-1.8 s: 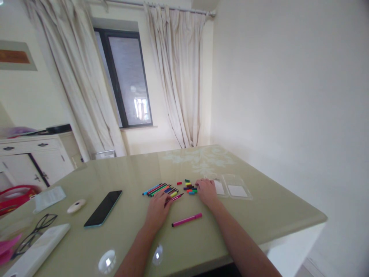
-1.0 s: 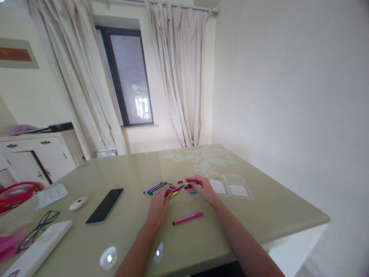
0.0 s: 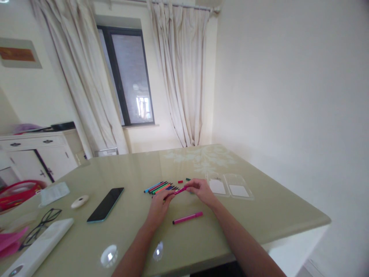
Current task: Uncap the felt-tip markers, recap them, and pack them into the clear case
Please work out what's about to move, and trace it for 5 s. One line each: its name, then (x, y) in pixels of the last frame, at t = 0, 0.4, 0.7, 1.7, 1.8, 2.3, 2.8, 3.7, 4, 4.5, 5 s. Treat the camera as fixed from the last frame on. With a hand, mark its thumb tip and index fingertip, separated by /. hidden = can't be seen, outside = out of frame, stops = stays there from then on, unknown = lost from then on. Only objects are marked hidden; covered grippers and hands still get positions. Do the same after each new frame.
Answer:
magenta marker: (177, 192) (184, 207) (184, 212) stops
orange marker: (164, 190) (164, 190) (164, 191) (164, 193) (163, 193) (169, 187) (173, 189) (180, 203) (181, 210) stops
magenta cap: (186, 188) (195, 206) stops
orange cap: hidden hidden hidden (188, 185) (187, 185) (188, 183) (184, 185) (188, 199) (190, 207) stops
left hand: (174, 194)/(177, 192) (182, 207)/(183, 208) (174, 196)/(175, 199) (156, 193)/(157, 195) (156, 193)/(157, 195) (162, 189)/(165, 187) (168, 191)/(171, 190) (180, 202)/(181, 203) (183, 207)/(182, 210) (160, 193)/(162, 195) (155, 192)/(157, 192)

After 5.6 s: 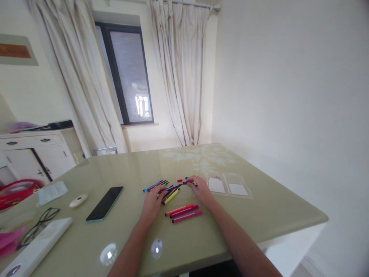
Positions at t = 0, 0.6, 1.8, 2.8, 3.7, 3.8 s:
purple marker: (172, 189) (175, 190) hidden (179, 198) (177, 208) (177, 208)
purple cap: (185, 182) (184, 187) hidden (186, 193) (189, 203) (189, 203)
left hand: (166, 190)/(168, 189) (169, 192)/(171, 191) (176, 196)/(179, 193) (180, 199)/(183, 193) (160, 192)/(163, 193) (159, 193)/(161, 195)
right hand: (187, 182)/(185, 183) (186, 185)/(185, 185) (179, 194)/(180, 194) (193, 179)/(194, 183) (198, 183)/(197, 185) (199, 183)/(198, 185)

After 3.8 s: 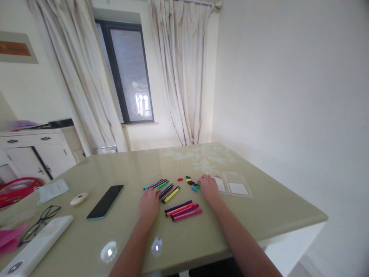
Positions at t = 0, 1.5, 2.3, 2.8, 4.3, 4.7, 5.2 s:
dark blue marker: (166, 190) (169, 186) (173, 185) (175, 187) (176, 204) stops
light blue marker: (152, 185) (152, 185) (152, 185) (152, 185) (152, 186) (171, 184) (175, 187)
dark blue cap: hidden (186, 190) (184, 182) (185, 183) (186, 198) stops
light blue cap: (194, 189) hidden hidden hidden hidden (188, 180) (186, 185)
left hand: (159, 192)/(162, 193) (162, 188)/(164, 188) (166, 190)/(168, 188) (168, 190)/(171, 188) (144, 189)/(147, 189) (163, 186)/(164, 184) (168, 189)/(169, 188)
right hand: (199, 182)/(198, 184) (188, 190)/(186, 191) (188, 184)/(184, 182) (185, 184)/(183, 182) (191, 186)/(190, 187) (188, 181)/(187, 181) (186, 183)/(185, 183)

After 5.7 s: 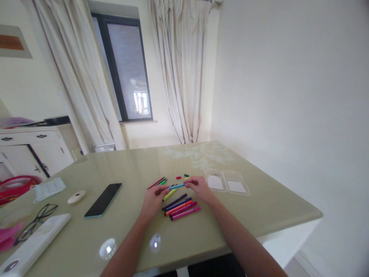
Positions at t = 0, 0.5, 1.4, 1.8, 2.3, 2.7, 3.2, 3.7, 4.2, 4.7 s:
light blue marker: (175, 187) (175, 196) (175, 199) stops
black marker: (165, 192) (165, 192) (165, 192) (164, 191) (168, 188) (171, 188) (175, 190) (176, 201) stops
light blue cap: (183, 185) (186, 193) stops
black cap: hidden (190, 182) (187, 181) (186, 180) (184, 181) (182, 184) (183, 186) (187, 195) stops
left hand: (169, 189)/(170, 189) (172, 196)/(172, 197) (158, 189)/(159, 188) (157, 190)/(158, 194) (162, 189)/(164, 188) (166, 190)/(169, 189) (169, 191)/(172, 191) (171, 193)/(171, 197) (161, 190)/(163, 189) (166, 190)/(168, 189)
right hand: (184, 184)/(183, 184) (194, 176)/(191, 177) (190, 182)/(188, 182) (187, 181)/(185, 181) (185, 181)/(183, 181) (183, 184)/(181, 184) (183, 186)/(181, 186) (191, 180)/(188, 179) (189, 181)/(186, 182) (183, 184)/(180, 186)

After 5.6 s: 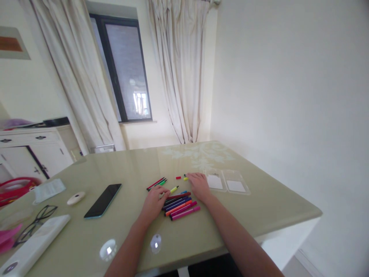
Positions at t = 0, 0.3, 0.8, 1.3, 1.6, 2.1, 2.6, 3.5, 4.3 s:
red marker: (156, 183) (156, 183) (156, 183) (156, 183) (156, 183) (156, 183) (153, 185) (166, 182) (172, 185)
yellow cap: (186, 178) (188, 182) (186, 180) (183, 184) (183, 186) stops
left hand: (169, 192)/(171, 195) (163, 191)/(164, 193) (164, 188)/(166, 186) (167, 189)/(169, 188) (169, 190)/(171, 190) (169, 193)/(171, 193) (146, 190)/(148, 189) (155, 181)/(157, 181) (166, 187)/(167, 186)
right hand: (191, 180)/(185, 176) (189, 183)/(187, 183) (185, 180)/(182, 178) (182, 184)/(180, 183) (183, 184)/(181, 184) (180, 178)/(178, 180) (181, 177)/(178, 177) (180, 181)/(179, 180) (179, 183)/(178, 183)

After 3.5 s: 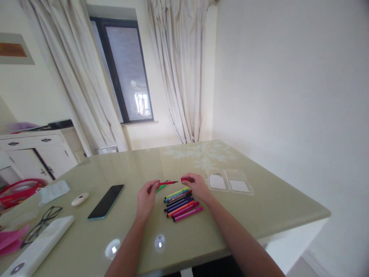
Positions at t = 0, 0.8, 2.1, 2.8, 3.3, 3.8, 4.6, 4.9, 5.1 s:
red marker: (167, 182) (174, 186) (178, 196) stops
dark green marker: hidden hidden (159, 188) (172, 184) (175, 187) (177, 192) stops
bright green marker: (161, 188) (161, 188) (161, 188) hidden hidden (165, 188) (172, 185) (174, 188) (174, 188)
red cap: (184, 178) (183, 183) (189, 191) stops
dark green cap: hidden hidden (189, 177) (184, 179) (184, 183) (186, 188) stops
bright green cap: (199, 186) (199, 186) (199, 186) (199, 186) (199, 186) (199, 186) (187, 179) (183, 185) (183, 186)
left hand: (157, 182)/(159, 181) (168, 187)/(169, 186) (150, 191)/(151, 191) (163, 187)/(165, 187) (167, 189)/(168, 189) (169, 192)/(170, 193) (165, 188)/(167, 187) (167, 190)/(169, 189) (168, 190)/(170, 189)
right hand: (182, 181)/(181, 180) (181, 184)/(180, 184) (189, 179)/(187, 178) (184, 179)/(181, 179) (184, 181)/(182, 181) (197, 175)/(196, 178) (186, 180)/(183, 180) (184, 183)/(181, 183) (184, 184)/(182, 184)

